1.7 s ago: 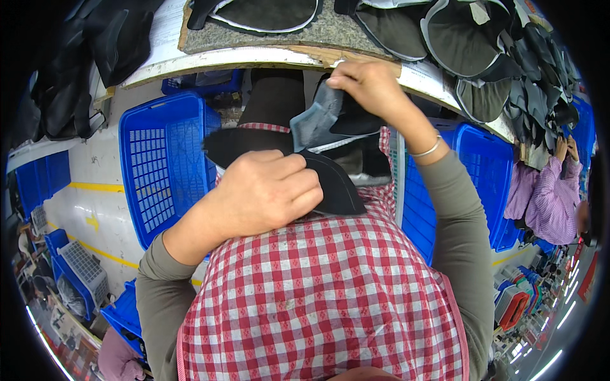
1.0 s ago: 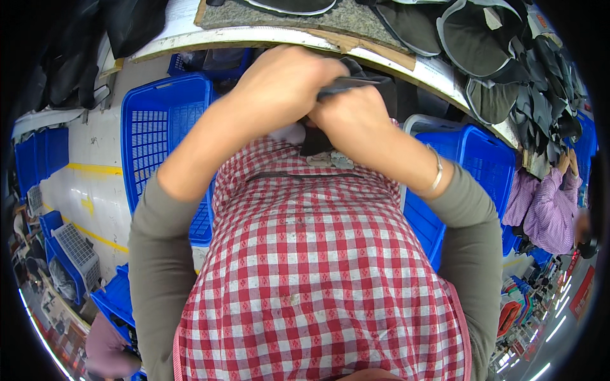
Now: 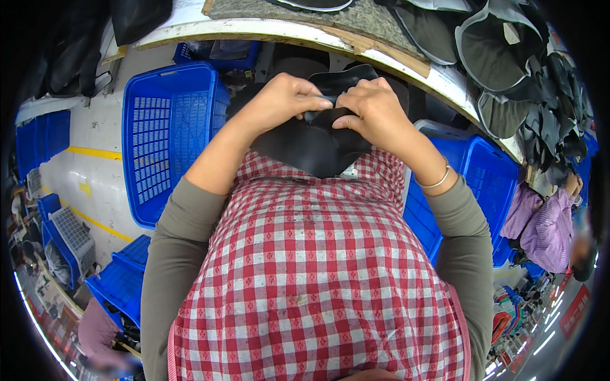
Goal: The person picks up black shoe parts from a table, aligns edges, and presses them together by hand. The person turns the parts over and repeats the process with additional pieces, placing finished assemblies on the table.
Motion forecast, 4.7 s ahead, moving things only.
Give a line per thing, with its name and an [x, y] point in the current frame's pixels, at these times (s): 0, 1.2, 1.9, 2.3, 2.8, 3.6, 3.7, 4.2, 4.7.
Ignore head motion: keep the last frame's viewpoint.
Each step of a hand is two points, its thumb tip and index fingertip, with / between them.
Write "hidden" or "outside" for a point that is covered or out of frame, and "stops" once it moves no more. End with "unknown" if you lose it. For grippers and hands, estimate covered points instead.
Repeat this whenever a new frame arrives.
black leather shoe upper: [315, 133] [323, 119] [317, 125] [320, 122] [317, 125] [315, 133] [315, 133] [328, 133] [329, 134]
left hand: [324, 103]/[321, 105] [314, 170]/[333, 157] [312, 104]/[312, 104] [309, 101]/[316, 101] [313, 103]/[318, 99] [310, 113]/[319, 105] [309, 114]/[317, 105] [313, 118]/[315, 109] [327, 126]/[329, 114]
right hand: [338, 124]/[340, 108] [334, 105]/[340, 93] [333, 116]/[340, 100] [339, 122]/[337, 113] [333, 120]/[340, 105] [335, 116]/[340, 104] [334, 115]/[339, 103] [359, 121]/[365, 104] [352, 122]/[358, 101]

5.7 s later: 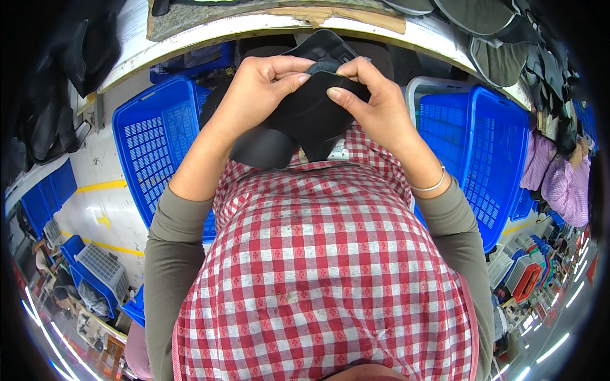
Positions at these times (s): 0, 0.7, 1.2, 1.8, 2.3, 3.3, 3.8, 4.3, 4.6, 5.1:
black leather shoe upper: [305, 110] [306, 111] [302, 119] [312, 117] [310, 123] hidden [113, 20] [116, 27] stops
black leather shoe upper: [205, 2] [205, 2] [205, 2] [205, 2] [205, 2] [205, 2] hidden outside outside outside
left hand: [305, 79]/[312, 69] [299, 80]/[311, 69] [305, 106]/[296, 103] [311, 86]/[306, 77] [300, 114]/[293, 110] unknown
right hand: [330, 94]/[338, 80] [327, 93]/[339, 70] [326, 90]/[340, 86] [326, 93]/[337, 81] [322, 102]/[331, 93] [319, 17]/outside outside [279, 23]/[266, 7] [382, 26]/[384, 2] outside

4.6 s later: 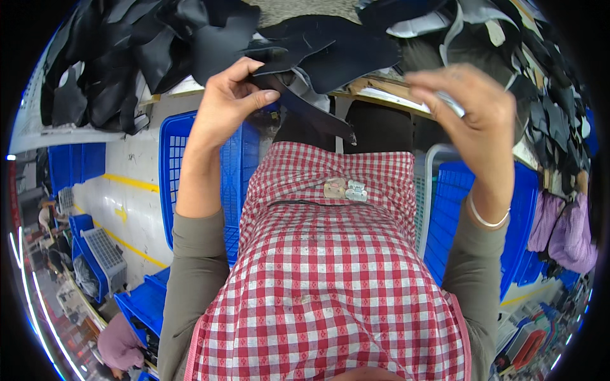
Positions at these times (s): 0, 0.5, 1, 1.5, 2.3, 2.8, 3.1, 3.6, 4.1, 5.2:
black leather shoe upper: [315, 62] [332, 66] [360, 42] [351, 44] [337, 76] [328, 79] [326, 77] [333, 32] [326, 52] [335, 37]
left hand: [276, 95]/[275, 71] [266, 87]/[258, 67] [297, 58]/[309, 40] [299, 69]/[314, 52] [294, 102]/[314, 79] [301, 116]/[307, 100] [292, 105]/[302, 92] [304, 36]/[299, 16] [225, 34]/[266, 55] [313, 82]/[336, 61]
right hand: [400, 101]/[402, 83] [413, 28]/[402, 29] [464, 72]/[394, 54] [355, 65]/[362, 57] [362, 87]/[355, 79] [360, 101]/[350, 91] [364, 113]/[345, 94] [366, 27]/[366, 30] [368, 49]/[364, 51] [358, 53]/[351, 49]

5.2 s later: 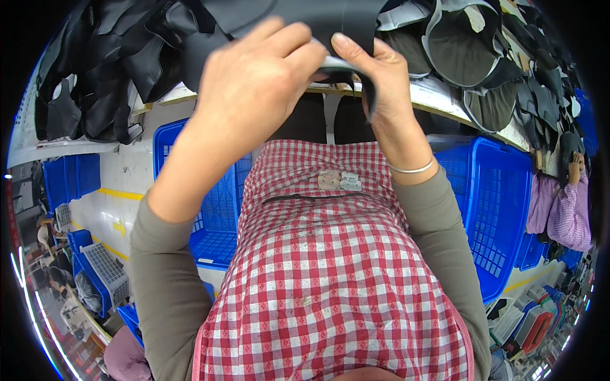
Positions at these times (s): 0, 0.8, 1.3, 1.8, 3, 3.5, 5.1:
black leather shoe upper: [315, 29] [294, 53] [342, 98] [331, 111] [334, 134] [333, 134] [347, 156]
left hand: [297, 74]/[317, 51] [277, 65]/[288, 61] [215, 88]/[225, 88] [306, 141]/[320, 140] [328, 152]/[331, 145] [324, 156]/[330, 148] [313, 142]/[325, 136]
right hand: [339, 43]/[332, 41] [331, 50]/[327, 51] [373, 107]/[375, 102] [353, 144]/[354, 142] [342, 159]/[351, 153] [337, 156]/[349, 158] [358, 161]/[375, 160]

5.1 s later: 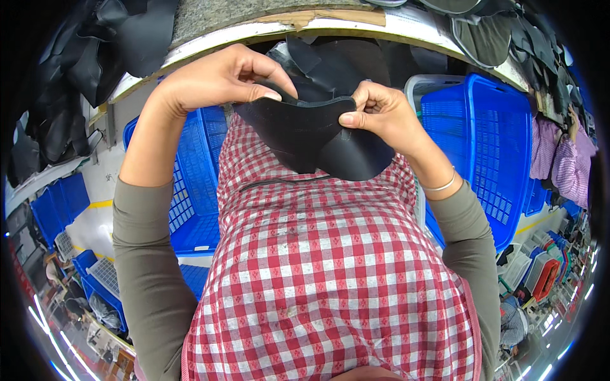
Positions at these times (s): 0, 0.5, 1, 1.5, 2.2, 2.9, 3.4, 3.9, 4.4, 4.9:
black leather shoe upper: [322, 114] [310, 115] [312, 112] [306, 109] [309, 107] [315, 109] [316, 108] [286, 113] [236, 130] [323, 112]
left hand: [273, 106]/[289, 95] [281, 100]/[289, 96] [288, 99]/[295, 98] [283, 96]/[276, 98] [286, 113]/[263, 86] [290, 104]/[283, 100] [290, 107]/[283, 103] [216, 83]/[222, 87] [214, 56]/[237, 51] [292, 122]/[294, 103]
right hand: [337, 119]/[358, 115] [312, 121]/[313, 110] [307, 125]/[307, 115] [307, 121]/[308, 116] [297, 120]/[304, 102] [292, 126]/[303, 108] [288, 129]/[307, 115] [300, 109]/[313, 97] [319, 113]/[304, 80] [364, 103]/[356, 73]

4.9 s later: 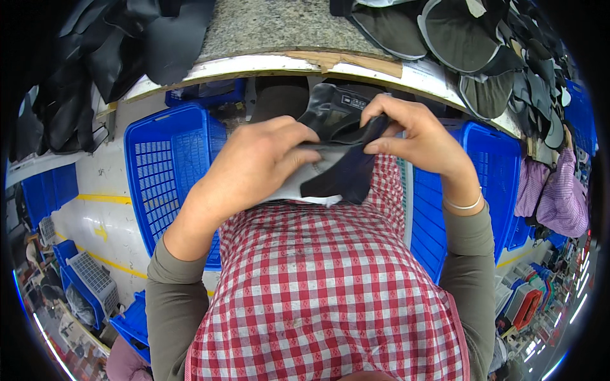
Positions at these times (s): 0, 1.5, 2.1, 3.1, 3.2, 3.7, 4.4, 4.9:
black leather shoe upper: [334, 152] [301, 146] [303, 128] [304, 134] [305, 136] [295, 141] [294, 144] [297, 151]
left hand: [305, 157]/[309, 141] [286, 196]/[294, 187] [289, 99]/[287, 56] [293, 153]/[283, 141] [290, 142]/[279, 131] [288, 177]/[304, 166] [300, 112]/[302, 117] [288, 134]/[295, 126]
right hand: [370, 148]/[367, 120] [355, 179]/[351, 162] [334, 153]/[322, 144] [361, 78]/[352, 78] [350, 160]/[348, 135] [313, 133]/[303, 125] [317, 141]/[313, 138] [311, 136]/[322, 121]

